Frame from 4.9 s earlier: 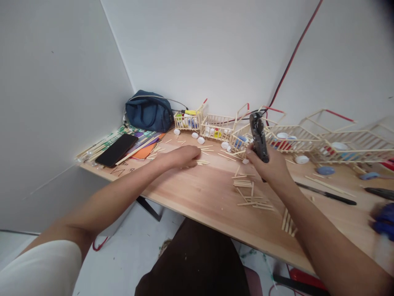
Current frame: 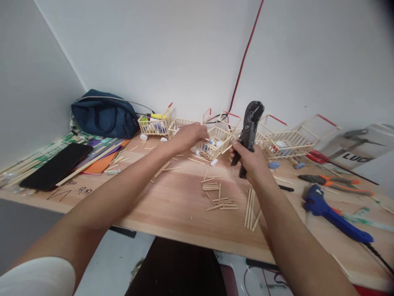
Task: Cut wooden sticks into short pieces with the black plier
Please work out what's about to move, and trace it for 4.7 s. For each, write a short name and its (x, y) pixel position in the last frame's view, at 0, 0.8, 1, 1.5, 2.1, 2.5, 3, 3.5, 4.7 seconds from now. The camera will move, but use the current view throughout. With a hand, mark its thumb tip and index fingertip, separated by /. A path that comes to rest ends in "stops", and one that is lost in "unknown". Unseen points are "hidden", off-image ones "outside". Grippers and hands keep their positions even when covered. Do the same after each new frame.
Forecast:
black plier: (248, 136) (246, 137) (247, 137) (246, 137) (248, 137) (247, 138) (247, 137) (247, 137) (258, 134)
short wooden stick: hidden (206, 135) (203, 129) (189, 157) (209, 133) (212, 132) (213, 135) (213, 137) (227, 116)
right hand: (230, 141)/(233, 145) (228, 143)/(231, 146) (229, 142)/(232, 146) (228, 143)/(231, 146) (229, 143)/(233, 146) (229, 144)/(232, 146) (229, 144)/(232, 147) (230, 144)/(232, 147) (238, 137)/(241, 142)

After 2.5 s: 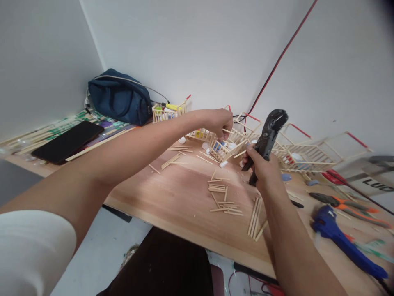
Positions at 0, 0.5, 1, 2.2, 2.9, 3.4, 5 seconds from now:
black plier: (266, 143) (266, 143) (266, 143) (280, 141) (276, 142) (277, 142) (263, 145)
few short wooden sticks: (241, 153) (241, 152) (241, 153) (251, 149) (248, 150) (248, 150) (239, 154)
short wooden stick: (227, 132) (227, 135) (228, 137) (246, 117) (244, 120) (234, 117) hidden
left hand: (218, 139)/(222, 140) (219, 141)/(222, 143) (219, 142)/(220, 144) (241, 131)/(237, 134) (239, 132)/(239, 133) (224, 129)/(224, 131) (171, 150)/(167, 148)
right hand: (245, 146)/(247, 150) (245, 146)/(247, 150) (246, 147)/(247, 150) (257, 141)/(259, 146) (254, 143)/(254, 147) (254, 144)/(257, 147) (245, 149)/(247, 151)

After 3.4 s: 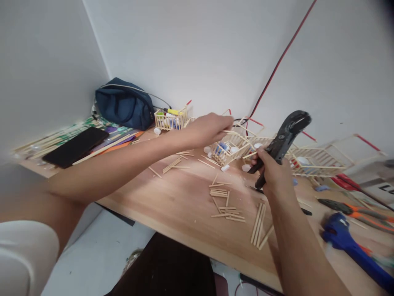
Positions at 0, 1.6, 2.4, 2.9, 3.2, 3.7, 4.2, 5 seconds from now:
black plier: (280, 146) (265, 149) (258, 148) (229, 158) (222, 158) (219, 158) (216, 159) (276, 146)
bunch of short wooden sticks: hidden (165, 150) (180, 155) (210, 178) (210, 184) (208, 183) (203, 183) (241, 154)
few short wooden sticks: (251, 155) (241, 159) (234, 162) hidden hidden hidden hidden hidden
left hand: (225, 134)/(225, 135) (172, 154)/(169, 153) (187, 164)/(186, 162) (217, 189)/(218, 185) (222, 191)/(216, 192) (221, 188)/(212, 192) (213, 188)/(206, 191) (207, 149)/(211, 150)
right hand: (256, 148)/(259, 151) (247, 153)/(249, 155) (237, 154)/(240, 156) (216, 170)/(220, 171) (213, 173)/(220, 176) (212, 174)/(219, 176) (210, 174)/(211, 173) (254, 149)/(255, 152)

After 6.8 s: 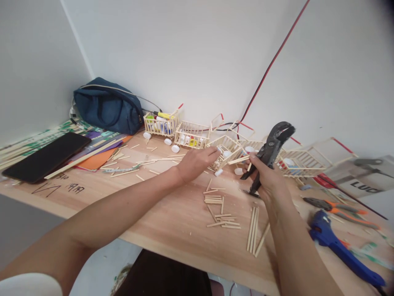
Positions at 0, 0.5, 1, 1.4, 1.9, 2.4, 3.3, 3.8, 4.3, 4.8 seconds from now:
black plier: (268, 155) (265, 154) (236, 158) (220, 162) (213, 165) (216, 167) (217, 162) (211, 167) (223, 164) (205, 168)
bunch of short wooden sticks: (236, 158) (235, 159) (216, 183) (201, 190) (209, 188) (211, 189) (197, 189) (197, 193) (202, 186) (192, 195)
left hand: (213, 158)/(219, 155) (217, 157)/(222, 157) (225, 176)/(221, 184) (215, 190)/(206, 191) (161, 170)/(156, 177) (165, 170)/(163, 175) (207, 190)/(202, 187) (211, 193)/(204, 194) (193, 179)/(200, 180) (202, 185)/(200, 174)
right hand: (247, 153)/(251, 156) (244, 155)/(246, 157) (223, 168)/(223, 171) (211, 177)/(209, 176) (209, 181)/(206, 179) (219, 184)/(215, 187) (208, 180)/(208, 179) (205, 181)/(207, 181) (210, 174)/(212, 176) (201, 183)/(203, 184)

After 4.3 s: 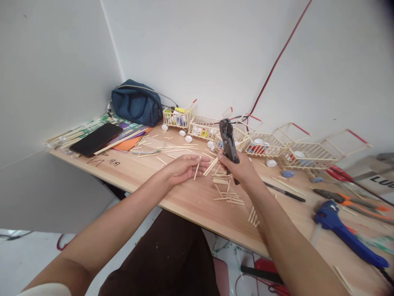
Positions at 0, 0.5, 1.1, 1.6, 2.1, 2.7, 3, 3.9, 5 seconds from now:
black plier: (230, 147) (214, 151) (216, 152) (204, 159) (228, 146) (216, 151) (212, 152) (214, 157) (220, 153)
bunch of short wooden sticks: (211, 166) (202, 173) (203, 176) (203, 168) (207, 168) (207, 168) (205, 164) (205, 169) (205, 163)
left hand: (204, 160)/(210, 161) (211, 163)/(210, 157) (214, 170)/(214, 157) (209, 170)/(208, 167) (210, 170)/(209, 175) (210, 171)/(209, 177) (207, 166)/(205, 171) (210, 169)/(209, 174) (209, 166)/(207, 171)
right hand: (218, 156)/(220, 159) (210, 163)/(212, 165) (210, 165)/(211, 165) (213, 168)/(209, 164) (216, 154)/(218, 159) (208, 164)/(210, 165) (210, 165)/(206, 161) (214, 168)/(209, 168) (217, 165)/(211, 158)

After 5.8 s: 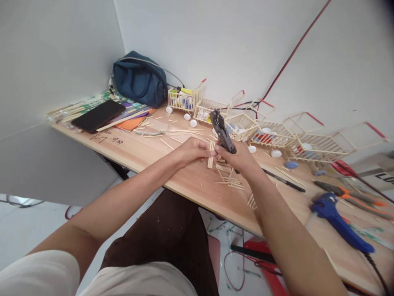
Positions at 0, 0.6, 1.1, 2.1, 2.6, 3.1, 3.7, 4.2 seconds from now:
black plier: (223, 136) (220, 136) (221, 136) (293, 185) (293, 183) (288, 189) stops
bunch of short wooden sticks: (211, 155) (210, 156) (211, 156) (207, 149) (207, 151) (207, 153) (209, 143) (218, 137)
left hand: (221, 155)/(216, 158) (218, 158)/(215, 160) (218, 158)/(215, 161) (215, 151)/(211, 154) (215, 151)/(210, 156) (213, 151)/(209, 159) (214, 144)/(208, 150) (214, 136)/(210, 144)
right hand: (217, 148)/(216, 148) (215, 150)/(215, 148) (216, 149)/(216, 149) (277, 189)/(291, 189) (281, 186)/(309, 190) (272, 181)/(306, 181) (211, 139)/(208, 139) (229, 131)/(227, 134)

